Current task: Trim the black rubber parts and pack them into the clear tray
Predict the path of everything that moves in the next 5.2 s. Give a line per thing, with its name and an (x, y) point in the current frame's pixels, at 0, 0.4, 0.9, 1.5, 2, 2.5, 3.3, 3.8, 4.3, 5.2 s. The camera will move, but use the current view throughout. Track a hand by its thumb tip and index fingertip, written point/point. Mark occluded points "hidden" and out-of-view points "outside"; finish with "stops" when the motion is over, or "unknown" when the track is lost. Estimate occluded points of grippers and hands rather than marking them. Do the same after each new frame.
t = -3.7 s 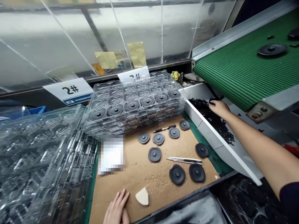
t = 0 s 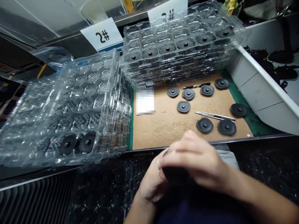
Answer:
black rubber disc: hidden (166, 164) (159, 159) (152, 154) (150, 145) (156, 149) (158, 160) (162, 162) (153, 156) (157, 145)
cream wedge-shaped sponge: (160, 164) (191, 156) (165, 156) (169, 130) (142, 145) (154, 151) (186, 144) (154, 147) (142, 142) (160, 132)
right hand: (181, 161)/(167, 162) (191, 154)/(186, 151) (168, 157)/(155, 160) (168, 134)/(164, 132) (156, 149)/(147, 144) (156, 156)/(145, 155) (184, 141)/(180, 137) (169, 156)/(157, 152) (158, 144)/(148, 141) (179, 144)/(173, 143)

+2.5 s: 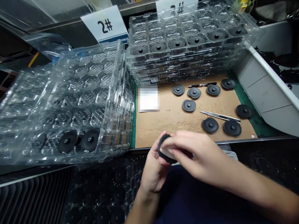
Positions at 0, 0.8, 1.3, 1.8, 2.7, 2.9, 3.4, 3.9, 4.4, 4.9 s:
black rubber disc: (167, 149) (172, 161) (173, 163) (164, 156) (169, 146) (171, 148) (184, 147) (191, 138) (192, 116) (199, 112)
cream wedge-shaped sponge: (164, 151) (193, 143) (165, 146) (152, 141) (164, 131) stops
left hand: (167, 159)/(165, 135) (156, 167)/(171, 141) (165, 163)/(176, 144) (154, 157)/(165, 137) (174, 157)/(152, 131) (177, 159)/(155, 132) (172, 150)/(181, 148) (182, 130)/(186, 138) (189, 103)/(189, 116) (196, 98)/(197, 111)
right hand: (170, 157)/(158, 156) (193, 140)/(188, 136) (185, 157)/(172, 152) (172, 144)/(160, 140) (186, 144)/(180, 142) (191, 144)/(186, 140) (193, 140)/(197, 159) (204, 130)/(204, 148) (204, 114)/(197, 129) (212, 108)/(205, 123)

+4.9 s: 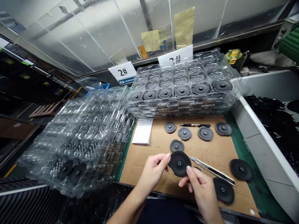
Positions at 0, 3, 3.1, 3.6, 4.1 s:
black rubber disc: (180, 164) (216, 77) stops
black rubber disc: hidden (265, 147) outside outside (115, 206)
cream wedge-shaped sponge: (149, 172) (149, 172) (149, 172) (149, 172) (142, 184)
left hand: (170, 155)/(171, 168) outside/(157, 214) outside/(156, 208) outside/(142, 197) (103, 212)/(119, 189)
right hand: (187, 169)/(180, 183) (245, 176)/(238, 118) outside/(169, 200) outside/(143, 198) (142, 188)/(140, 182)

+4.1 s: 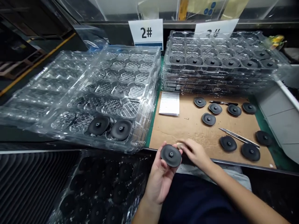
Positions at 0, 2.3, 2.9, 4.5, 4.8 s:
black rubber disc: (171, 155) hidden (182, 151) hidden (214, 162)
cream wedge-shaped sponge: (179, 145) (203, 154) (194, 151) (236, 151) (225, 169)
right hand: (184, 146)/(178, 142) (218, 155)/(204, 152) (196, 154)/(191, 149) (244, 160)/(229, 158) (223, 162)/(214, 158)

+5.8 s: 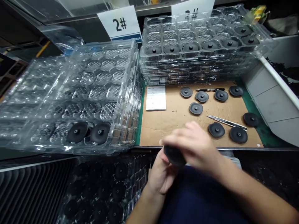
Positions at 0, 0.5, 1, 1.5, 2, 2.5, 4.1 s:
black rubber disc: (174, 155) (169, 146) (171, 148) (169, 151) (188, 149) (197, 165) (224, 29)
cream wedge-shaped sponge: (161, 142) (185, 134) (168, 155) (182, 134) (182, 131) stops
left hand: (165, 150)/(173, 136) (159, 152)/(166, 135) (169, 157)/(169, 134) (155, 154)/(167, 136) (196, 164)/(179, 138) (213, 184)/(187, 133) (226, 29)/outside
right hand: (177, 142)/(167, 141) (184, 139)/(178, 134) (179, 157)/(168, 154) (187, 134)/(182, 129) (206, 151)/(200, 148) (212, 172)/(202, 157) (184, 148)/(180, 146)

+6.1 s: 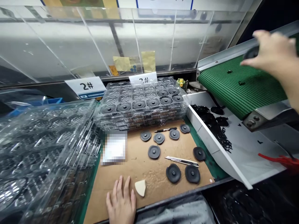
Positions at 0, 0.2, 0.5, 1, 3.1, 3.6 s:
black rubber disc: (251, 54) (214, 83) (158, 212) outside outside outside
cream wedge-shaped sponge: (141, 187) (141, 187) (141, 187) (141, 187) outside outside
left hand: (131, 190)/(128, 179) (129, 182)/(128, 171) (153, 185)/(165, 186) (125, 221)/(141, 213) outside outside/(139, 218)
right hand: (247, 52)/(274, 62) (213, 97)/(214, 89) outside/(144, 196) outside/(125, 211) outside outside

